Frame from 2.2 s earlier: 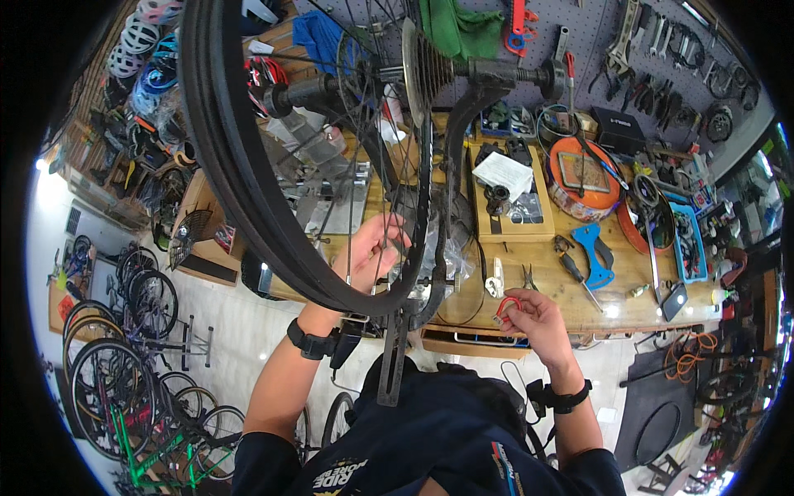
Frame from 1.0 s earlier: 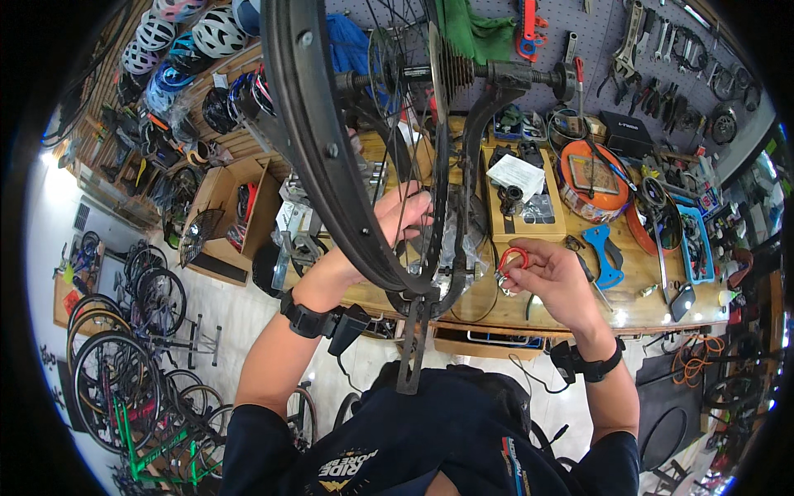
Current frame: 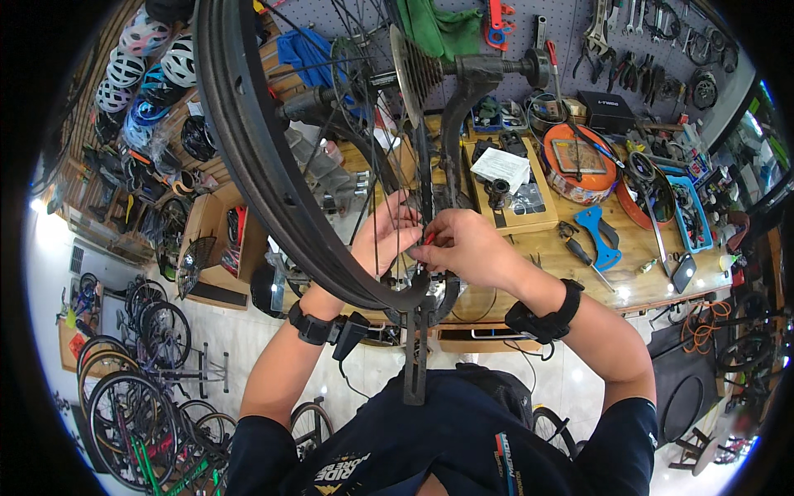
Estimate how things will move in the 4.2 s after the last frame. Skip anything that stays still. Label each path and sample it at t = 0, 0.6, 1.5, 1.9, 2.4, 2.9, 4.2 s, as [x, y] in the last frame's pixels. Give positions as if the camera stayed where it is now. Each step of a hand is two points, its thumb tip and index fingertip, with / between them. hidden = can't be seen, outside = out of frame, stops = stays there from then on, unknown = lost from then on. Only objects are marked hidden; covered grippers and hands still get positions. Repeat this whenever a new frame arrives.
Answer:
red spoke wrench: [428, 239] [419, 240] [421, 242] [422, 245] [411, 251] [417, 250] hidden
left hand: [414, 230]/[412, 194] [410, 186]/[410, 181] [412, 192]/[420, 184] [412, 194]/[405, 177] [400, 197]/[400, 185] [418, 251]/[417, 245] [333, 208]/[340, 149]
right hand: [417, 254]/[432, 249] [409, 256]/[423, 243] [412, 259]/[410, 253] [405, 262]/[423, 267] [401, 270]/[416, 274] [422, 276]/[428, 258] [393, 240]/[433, 256]

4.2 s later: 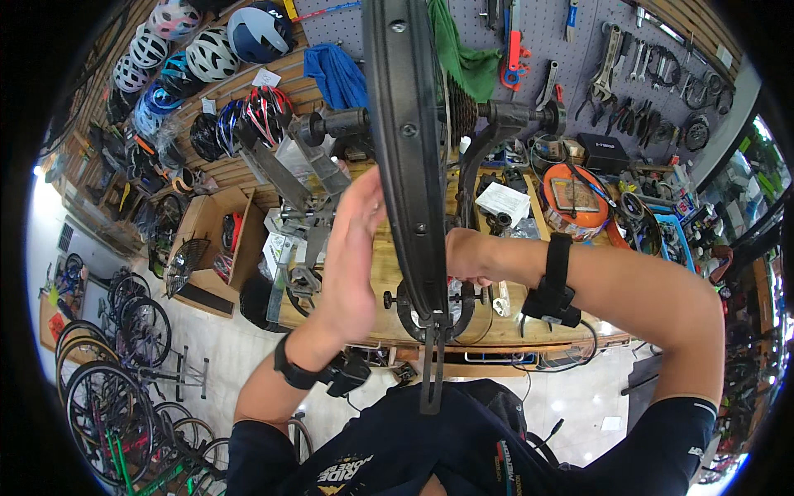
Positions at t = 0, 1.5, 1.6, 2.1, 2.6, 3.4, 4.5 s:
black bicycle wheel: [409, 122] [415, 115] [419, 115] [417, 115] [414, 117] [406, 125] [443, 133]
red spoke wrench: hidden [425, 258] [428, 253] [474, 229] [501, 258] [554, 303] [566, 344]
left hand: [393, 224]/[395, 173] [432, 327]/[435, 271] [434, 329]/[432, 275] [415, 298]/[427, 258] [444, 255]/[432, 228] [396, 213]/[414, 188] [400, 224]/[456, 203]
right hand: [413, 261]/[447, 279] [429, 264]/[442, 264] [427, 259]/[438, 260] [478, 226]/[486, 233] [505, 257]/[510, 266] [562, 290]/[558, 307] [577, 331]/[571, 349]

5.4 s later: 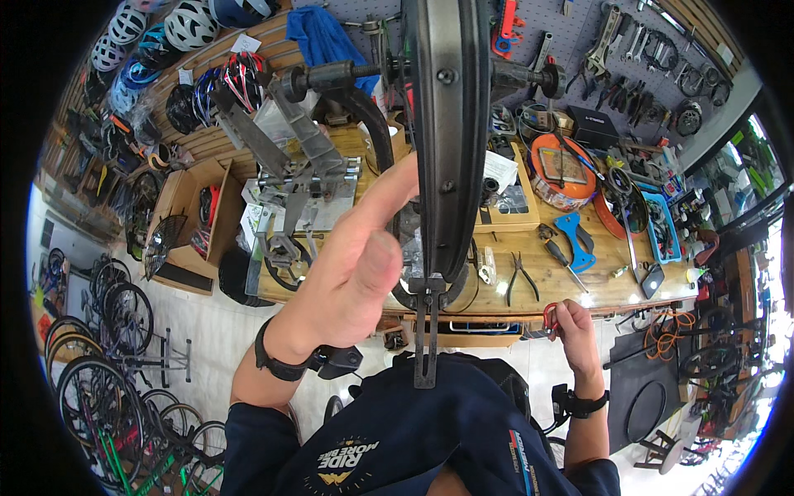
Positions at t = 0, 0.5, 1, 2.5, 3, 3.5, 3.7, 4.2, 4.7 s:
black bicycle wheel: [447, 74] [429, 71] [442, 72] [450, 73] [439, 71] [449, 73] [452, 72] [452, 70] [427, 71]
left hand: [373, 246]/[428, 153] [383, 190]/[401, 189] [399, 186]/[425, 160] [392, 193]/[405, 122] [434, 261]/[419, 102] [416, 283]/[427, 184] [395, 245]/[413, 183] [410, 219]/[433, 206] [391, 278]/[407, 123]

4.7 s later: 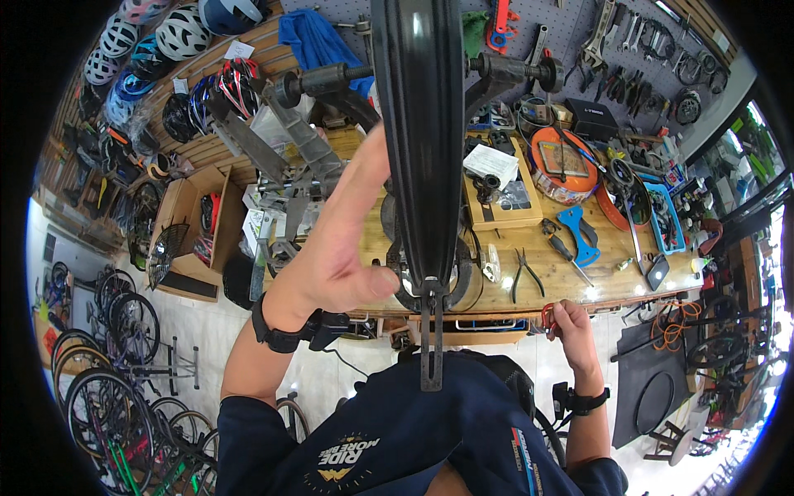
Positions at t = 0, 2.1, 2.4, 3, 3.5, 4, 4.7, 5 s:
black bicycle wheel: [422, 72] [447, 68] [443, 68] stops
left hand: [394, 287]/[404, 127] [439, 238]/[419, 193] [441, 249]/[423, 201] [452, 250]/[428, 212] [450, 251]/[429, 223] [451, 251]/[430, 227] stops
right hand: [557, 304]/[552, 321] [557, 311]/[551, 325] [547, 295]/[547, 306] [531, 298]/[529, 306] stops

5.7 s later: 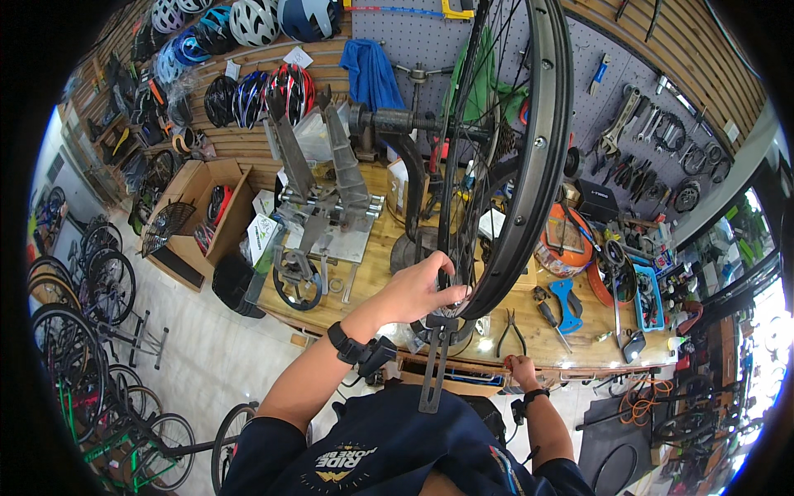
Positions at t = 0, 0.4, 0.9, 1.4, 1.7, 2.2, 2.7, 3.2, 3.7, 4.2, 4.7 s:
left hand: [466, 294]/[445, 276] [467, 293]/[444, 275] [447, 269]/[447, 266] [441, 286]/[456, 216] [461, 302]/[464, 226] [461, 307]/[485, 248] [443, 264]/[447, 241] [456, 328]/[479, 291] [458, 306]/[470, 238] [441, 284]/[449, 270] [429, 255]/[455, 247]

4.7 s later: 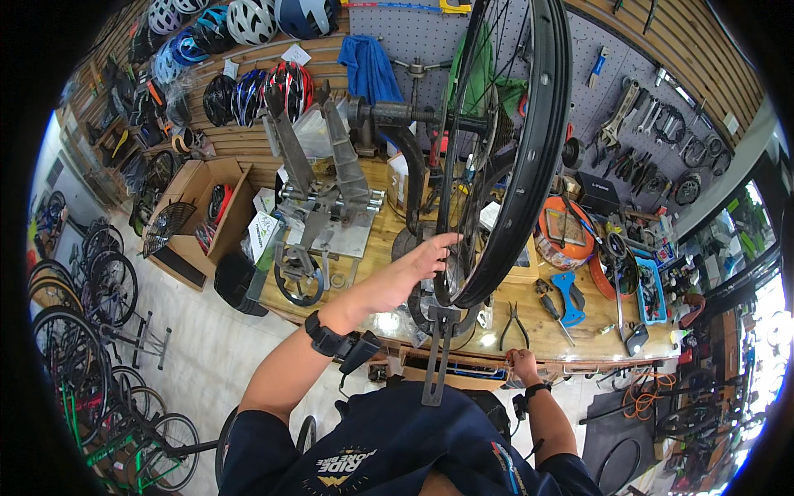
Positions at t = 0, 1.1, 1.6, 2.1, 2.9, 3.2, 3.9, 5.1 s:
black bicycle wheel: [491, 126] [494, 127] [488, 126] [483, 131] [453, 118] stops
left hand: [429, 246]/[456, 239] [481, 304]/[496, 206] [457, 280]/[456, 278] [476, 273]/[458, 234] [454, 251]/[449, 241] [445, 238]/[450, 243] [446, 241]/[451, 243] [444, 245]/[450, 236]

